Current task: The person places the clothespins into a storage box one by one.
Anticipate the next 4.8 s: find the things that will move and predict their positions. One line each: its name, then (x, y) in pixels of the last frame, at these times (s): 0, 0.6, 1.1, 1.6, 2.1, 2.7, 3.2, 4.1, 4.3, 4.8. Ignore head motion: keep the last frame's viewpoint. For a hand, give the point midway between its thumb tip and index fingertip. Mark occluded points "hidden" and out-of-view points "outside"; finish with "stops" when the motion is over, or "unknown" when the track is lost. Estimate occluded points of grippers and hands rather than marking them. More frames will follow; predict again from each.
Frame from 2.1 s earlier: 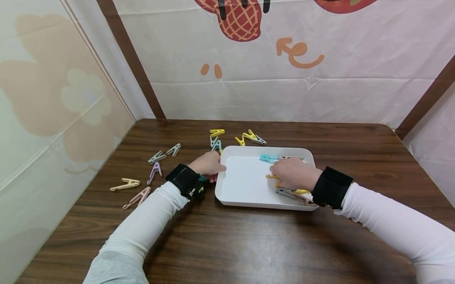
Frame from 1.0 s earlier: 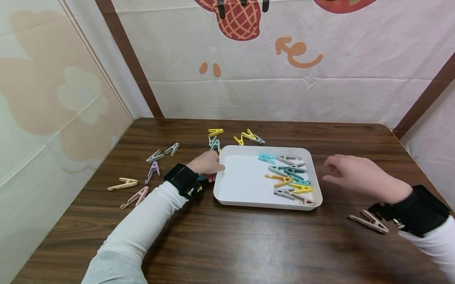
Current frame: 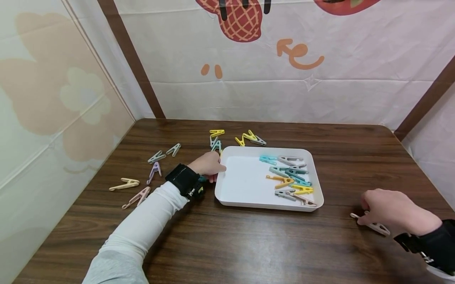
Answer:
beige clothespin: (374, 226) (374, 220) (341, 188) (314, 195) (289, 201) (291, 202) (288, 199) stops
right hand: (353, 217) (352, 213) (334, 189) (289, 186) (269, 197) (269, 199) (277, 182) (303, 171) (300, 174) (301, 174)

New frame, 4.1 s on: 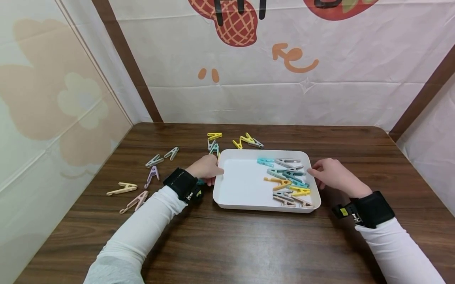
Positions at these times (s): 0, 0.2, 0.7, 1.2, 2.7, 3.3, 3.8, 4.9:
yellow clothespin: (215, 136) (215, 136) (215, 136) (215, 136) (215, 135) (214, 132) (225, 131) (237, 160)
left hand: (210, 175) (209, 175) (210, 175) (209, 168) (201, 134) (201, 135) (212, 133) (221, 160)

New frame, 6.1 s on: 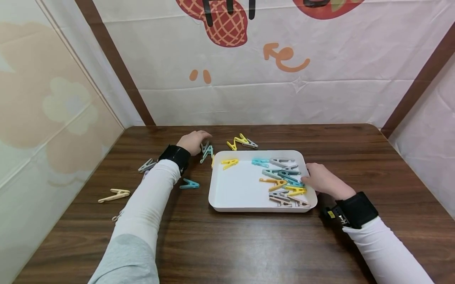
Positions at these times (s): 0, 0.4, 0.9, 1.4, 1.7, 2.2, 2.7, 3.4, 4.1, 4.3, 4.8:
gray clothespin: (204, 148) (204, 147) (200, 148) (211, 132) (234, 145) (235, 172) (232, 174) (227, 172) stops
left hand: (196, 141) (195, 144) (187, 144) (200, 135) (220, 148) (221, 174) (217, 175) (213, 163) (199, 154) (197, 156) (195, 157)

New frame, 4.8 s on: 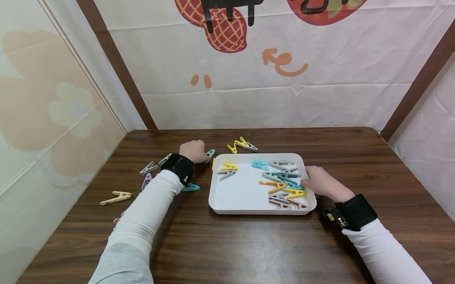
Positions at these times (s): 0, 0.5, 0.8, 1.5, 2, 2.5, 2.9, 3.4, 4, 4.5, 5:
mint green clothespin: (210, 155) (209, 154) (212, 140) (238, 168) (238, 185) (235, 183) stops
left hand: (196, 159) (195, 159) (201, 145) (226, 171) (225, 187) (222, 186) (221, 184) (220, 182) (200, 157) (202, 161) (199, 159)

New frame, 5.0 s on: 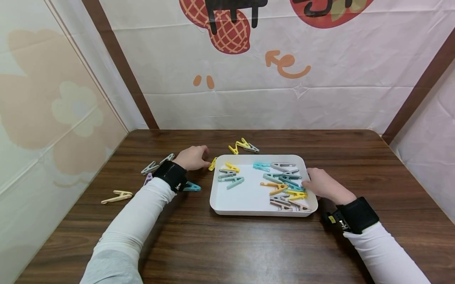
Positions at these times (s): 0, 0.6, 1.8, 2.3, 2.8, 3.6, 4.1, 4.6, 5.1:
yellow clothespin: (213, 165) (213, 167) (212, 162) (210, 159) (220, 147) (232, 193) (228, 190) stops
left hand: (201, 159) (206, 157) (203, 160) (199, 158) (207, 152) (217, 193) (212, 191) (219, 168) (228, 145)

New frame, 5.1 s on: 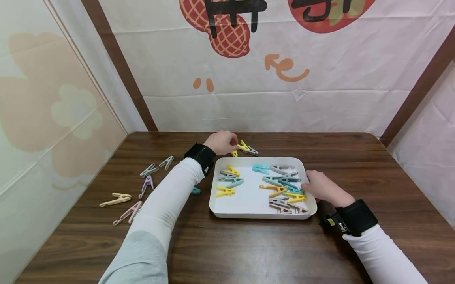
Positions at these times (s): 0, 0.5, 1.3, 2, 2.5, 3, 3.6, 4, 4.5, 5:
yellow clothespin: (234, 154) (233, 152) (225, 149) (235, 148) (235, 189) (230, 201) (228, 198) stops
left hand: (228, 147) (223, 151) (213, 149) (222, 152) (223, 190) (217, 202) (214, 199) (221, 188) (240, 143) (234, 146)

